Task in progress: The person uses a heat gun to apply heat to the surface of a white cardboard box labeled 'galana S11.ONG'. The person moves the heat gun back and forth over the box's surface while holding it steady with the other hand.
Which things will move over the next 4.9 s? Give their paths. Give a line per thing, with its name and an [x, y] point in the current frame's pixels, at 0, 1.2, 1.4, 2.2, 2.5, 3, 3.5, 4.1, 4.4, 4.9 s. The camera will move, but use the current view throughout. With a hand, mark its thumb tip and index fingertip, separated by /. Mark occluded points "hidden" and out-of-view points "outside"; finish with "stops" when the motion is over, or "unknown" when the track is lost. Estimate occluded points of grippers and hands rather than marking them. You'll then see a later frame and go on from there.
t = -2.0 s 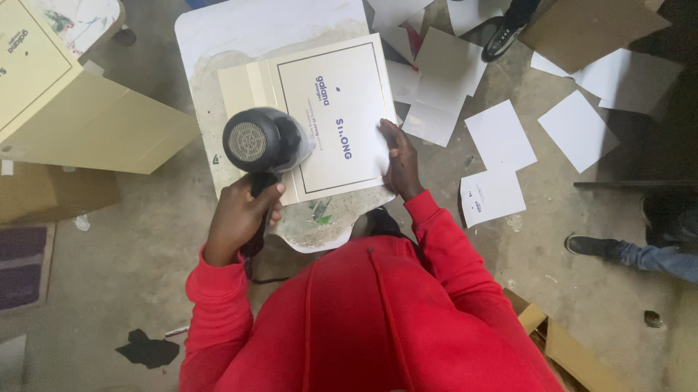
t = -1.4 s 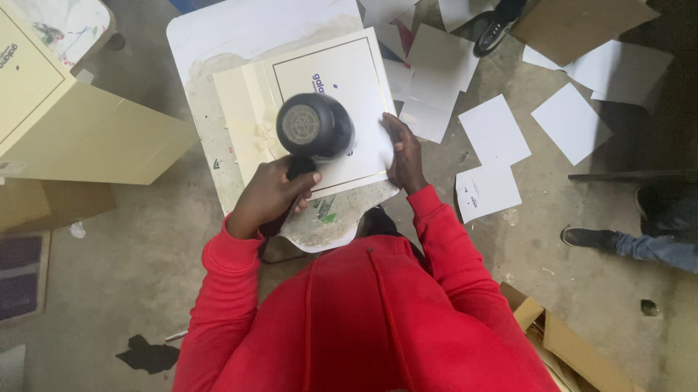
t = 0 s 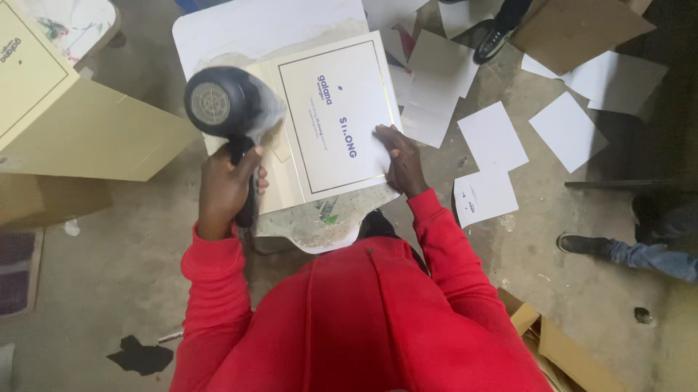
black hair dryer (heat gun): [227, 109] [325, 151] [327, 174] [272, 135] [286, 125] [285, 124] [288, 124] [278, 120] [316, 126] [305, 112]
cream printed gift box with ribbon: [305, 122] [311, 115] [310, 117] [321, 112] stops
left hand: [261, 147]/[259, 156] [327, 192]/[315, 200] [322, 214]/[308, 219] [290, 177]/[283, 190] [304, 166]/[292, 178] [304, 168]/[292, 181] [300, 171]/[289, 178] [299, 168]/[285, 180] [326, 172]/[313, 181] [321, 157]/[308, 167]
right hand: [399, 155]/[376, 133] [403, 151]/[378, 131] [403, 148]/[378, 129] [421, 141]/[397, 121] [422, 141]/[397, 118] [413, 150]/[390, 128] stops

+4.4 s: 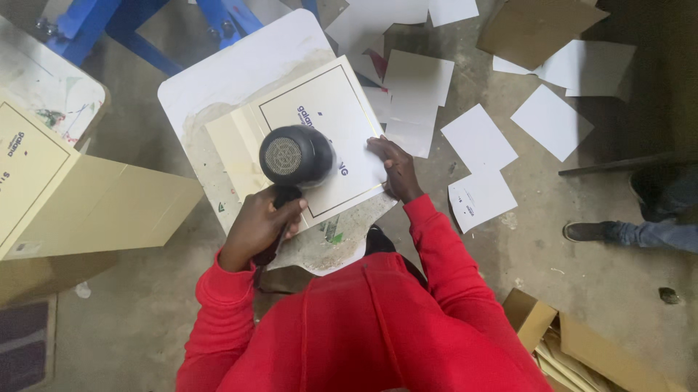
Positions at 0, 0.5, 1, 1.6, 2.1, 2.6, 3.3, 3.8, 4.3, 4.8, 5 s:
black hair dryer (heat gun): [293, 160] [281, 148] [264, 180] [303, 161] [315, 163] [281, 124] [262, 92] [262, 83] [270, 88] [294, 89] [277, 94]
left hand: [309, 201]/[299, 212] [302, 188]/[292, 199] [277, 220]/[269, 230] [313, 198]/[299, 207] [318, 202]/[304, 208] [295, 166]/[286, 174] [285, 131]/[276, 141] [280, 124]/[271, 136] [290, 128]/[279, 139] [305, 130]/[294, 141] [294, 136]/[283, 146]
right hand: [393, 164]/[370, 148] [391, 164]/[369, 148] [392, 164]/[369, 146] [390, 171]/[367, 145] [390, 170]/[368, 145] [392, 172]/[369, 147] [384, 142]/[349, 120] [348, 87]/[317, 75] [349, 88]/[318, 82] [367, 87]/[326, 79] [369, 95]/[329, 86]

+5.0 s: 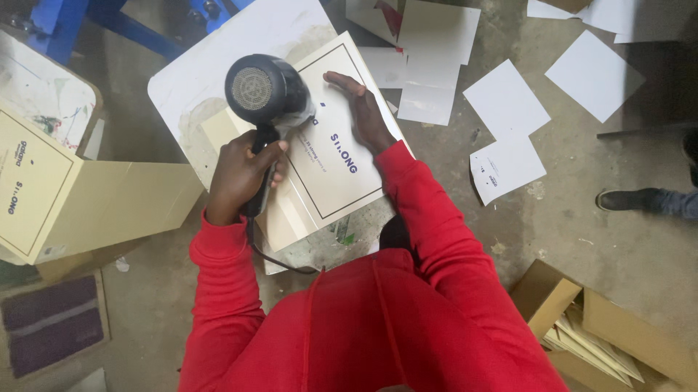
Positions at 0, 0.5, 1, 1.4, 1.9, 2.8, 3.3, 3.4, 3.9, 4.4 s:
black hair dryer (heat gun): [265, 96] [250, 132] [270, 170] [288, 176] [328, 167] [256, 81] [290, 72] [273, 66] [260, 89] [301, 132]
cream printed gift box with ribbon: [305, 139] [306, 144] [307, 148] [311, 147] [320, 139] [330, 136] stops
left hand: [288, 143]/[279, 152] [273, 176]/[267, 182] [284, 210]/[277, 211] [297, 218]/[289, 217] [330, 210]/[318, 209] [285, 128]/[276, 136] [310, 126]/[299, 131] [297, 120]/[286, 126] [286, 138]/[279, 146] [313, 178]/[302, 185]
right hand: [372, 85]/[327, 72] [352, 133]/[309, 110] [355, 158]/[316, 129] [367, 165]/[335, 122] [402, 157]/[376, 107] [404, 149]/[377, 102] [402, 140]/[378, 95] [405, 139]/[381, 95] [405, 138]/[380, 95] [413, 140]/[387, 96]

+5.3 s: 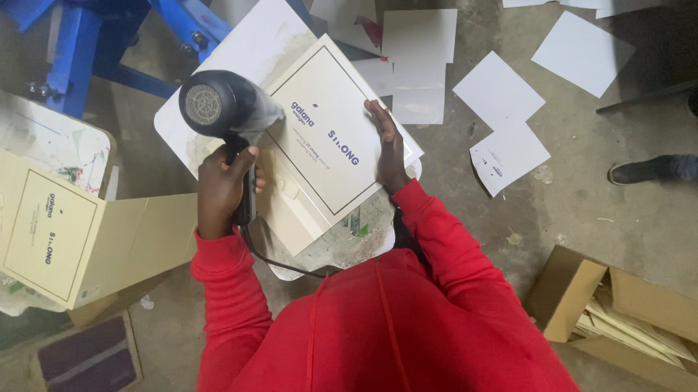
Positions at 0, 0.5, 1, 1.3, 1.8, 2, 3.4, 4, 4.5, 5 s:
black hair dryer (heat gun): [224, 111] [271, 180] [284, 163] [248, 126] [299, 149] [308, 178] [286, 158] [265, 137] [246, 167] [316, 174]
left hand: [253, 147]/[254, 157] [291, 216]/[285, 224] [306, 199]/[299, 209] [280, 162]/[279, 171] [317, 186]/[309, 197] [317, 219]/[309, 225] [307, 197]/[301, 209] [289, 175]/[287, 185] [272, 200]/[268, 208] [328, 211]/[319, 222]
right hand: [397, 139]/[371, 103] [395, 142]/[368, 107] [422, 138]/[398, 98] [430, 140]/[407, 99] [430, 138]/[408, 98] [429, 136]/[406, 98] [430, 133]/[403, 98] stops

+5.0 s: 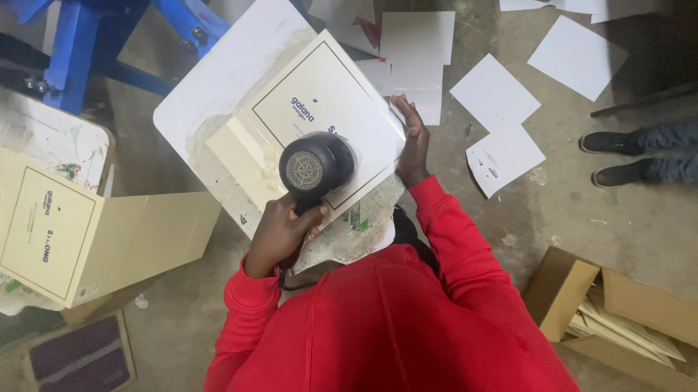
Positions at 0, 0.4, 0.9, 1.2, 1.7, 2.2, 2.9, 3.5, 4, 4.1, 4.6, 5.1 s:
black hair dryer (heat gun): [314, 170] [293, 139] [241, 129] [252, 161] [298, 178] [294, 132] [255, 142] [260, 200] [175, 239] [174, 241] [177, 282] [73, 283]
cream printed gift box with ribbon: [311, 137] [317, 138] [313, 138] [313, 138] [309, 134] [320, 132] [309, 130] [288, 163] [248, 190] [243, 165] [223, 137] [223, 137]
cream printed gift box with ribbon: [85, 234] [85, 234] [85, 234] [85, 234] [85, 234] [85, 234] [85, 234] [85, 234] [85, 234] [85, 234] [85, 234] [216, 214]
left hand: [326, 207]/[317, 217] [314, 176]/[303, 189] [272, 166]/[270, 178] [274, 196]/[270, 204] [313, 214]/[305, 220] [314, 169]/[304, 184] [277, 179]/[273, 190] [275, 239]/[274, 244] [189, 278]/[193, 283] [192, 279]/[197, 285] [193, 314]/[203, 326] [100, 307]/[112, 312]
right hand: [423, 133]/[398, 100] [422, 134]/[397, 101] [420, 133]/[396, 101] [421, 132]/[395, 100] [421, 133]/[395, 101] [420, 134]/[396, 100] [419, 128]/[394, 96] [415, 145]/[400, 105] [354, 199]/[346, 151] [347, 203]/[329, 158] [259, 227]/[235, 204] [212, 238]/[217, 194]

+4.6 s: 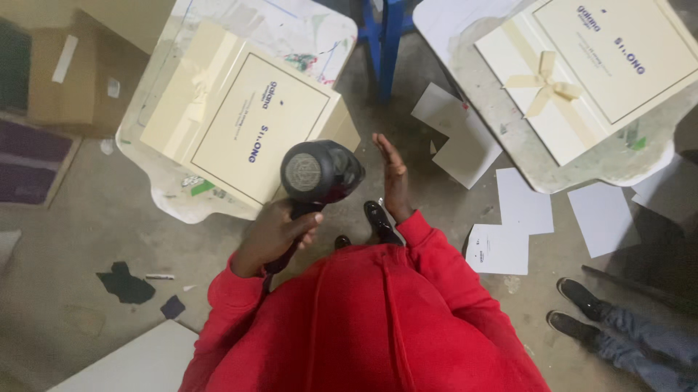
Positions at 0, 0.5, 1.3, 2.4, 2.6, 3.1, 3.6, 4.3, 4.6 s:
black hair dryer (heat gun): [318, 176] [219, 112] [279, 92] [346, 42] [330, 10] [364, 106] [340, 79] [359, 78] [348, 65]
cream printed gift box with ribbon: [240, 120] [279, 123] [330, 111] [345, 92] [349, 85] [336, 89] [324, 94] [327, 88] [326, 89]
left hand: [321, 216]/[313, 231] [233, 154]/[230, 165] [285, 140]/[274, 150] [336, 92]/[328, 95] [335, 65]/[323, 72] [345, 143]/[335, 144] [325, 114]/[314, 119] [336, 122]/[327, 121] [329, 109]/[321, 111]
right hand: [407, 172]/[381, 136] [357, 154]/[368, 116] [426, 92]/[416, 59] [463, 70]/[444, 41] [462, 70]/[440, 42] [455, 65]/[427, 42] [453, 62]/[424, 40] [465, 62]/[430, 41] [467, 78]/[437, 60]

